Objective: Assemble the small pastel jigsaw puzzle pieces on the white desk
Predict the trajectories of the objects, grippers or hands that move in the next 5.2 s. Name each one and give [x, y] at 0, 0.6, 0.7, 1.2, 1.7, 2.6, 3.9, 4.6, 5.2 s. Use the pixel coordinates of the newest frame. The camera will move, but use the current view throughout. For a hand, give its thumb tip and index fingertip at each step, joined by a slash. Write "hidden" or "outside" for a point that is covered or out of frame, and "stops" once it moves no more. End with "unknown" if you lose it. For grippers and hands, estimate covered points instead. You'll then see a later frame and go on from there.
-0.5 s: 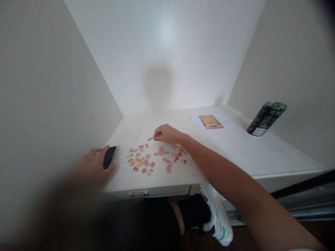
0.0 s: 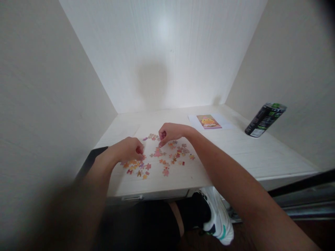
yellow-orange puzzle piece: hidden hidden hidden [131, 151] [131, 139] [136, 143] [144, 159] stops
left hand: [141, 158]/[141, 158] [127, 149]/[127, 148] [128, 150]/[129, 148] [131, 153]/[132, 153] [131, 141]/[131, 138] [135, 142]/[134, 139] [143, 163]/[147, 150] [142, 162]/[146, 152] [142, 162]/[146, 156]
right hand: [160, 147]/[164, 142] [164, 164]/[162, 159] [164, 163]/[163, 160] [154, 161]/[152, 157] [143, 160]/[143, 161] [147, 154]/[144, 153] [151, 158]/[150, 158] stops

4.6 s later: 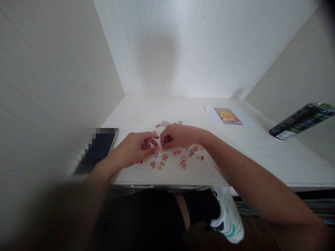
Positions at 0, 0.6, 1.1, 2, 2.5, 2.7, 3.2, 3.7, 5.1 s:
left hand: [156, 150]/[161, 140] [156, 150]/[161, 144] [158, 149]/[160, 138] [157, 155]/[153, 152] [159, 153]/[153, 154] [178, 156]/[174, 151] [161, 154]/[156, 149] [161, 174]/[163, 173] [163, 155]/[164, 156]
right hand: [166, 147]/[165, 148] [165, 148]/[164, 149] [165, 145]/[162, 148] [175, 135]/[174, 134] [178, 129]/[179, 127] [176, 127]/[177, 125] [178, 142]/[176, 139] [181, 155]/[178, 152] [176, 151]/[173, 149]

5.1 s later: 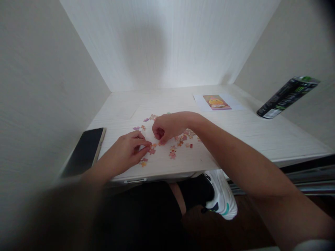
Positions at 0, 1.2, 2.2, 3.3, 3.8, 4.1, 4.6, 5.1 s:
orange-pink puzzle piece: [154, 146] hidden [155, 146] [155, 146] [149, 145] stops
pale pink puzzle piece: hidden hidden [173, 126] [160, 126] [155, 136] [154, 136] [149, 140] [148, 142]
left hand: [150, 148]/[153, 149] [163, 161]/[168, 163] [109, 127]/[111, 125] [145, 148]/[150, 146] [139, 148]/[146, 149] [140, 149]/[144, 149] [144, 146]/[146, 144] [143, 146]/[147, 146]
right hand: [164, 143]/[161, 141] [181, 127]/[180, 125] [180, 127]/[178, 127] [165, 129]/[159, 128] [156, 136]/[155, 136] [157, 136]/[153, 136] [154, 139]/[151, 141] [153, 141]/[149, 142]

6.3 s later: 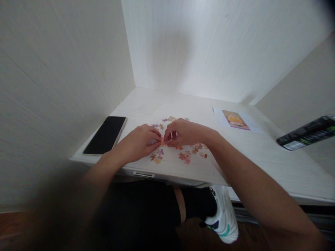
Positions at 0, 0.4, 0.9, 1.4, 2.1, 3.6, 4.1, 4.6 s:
orange puzzle piece: [179, 147] [179, 147] [179, 147] [177, 147] [168, 143] stops
left hand: [161, 144]/[163, 145] [160, 144]/[162, 145] [161, 143]/[165, 144] [168, 145]/[163, 142] [160, 145]/[164, 145] [159, 146]/[161, 143] [157, 143]/[158, 136] [156, 143]/[157, 141]
right hand: [172, 143]/[166, 144] [170, 144]/[165, 144] [171, 143]/[169, 143] [182, 146]/[179, 146] [174, 142]/[171, 143] [175, 138]/[174, 139] [165, 137]/[164, 135] [166, 135]/[165, 133]

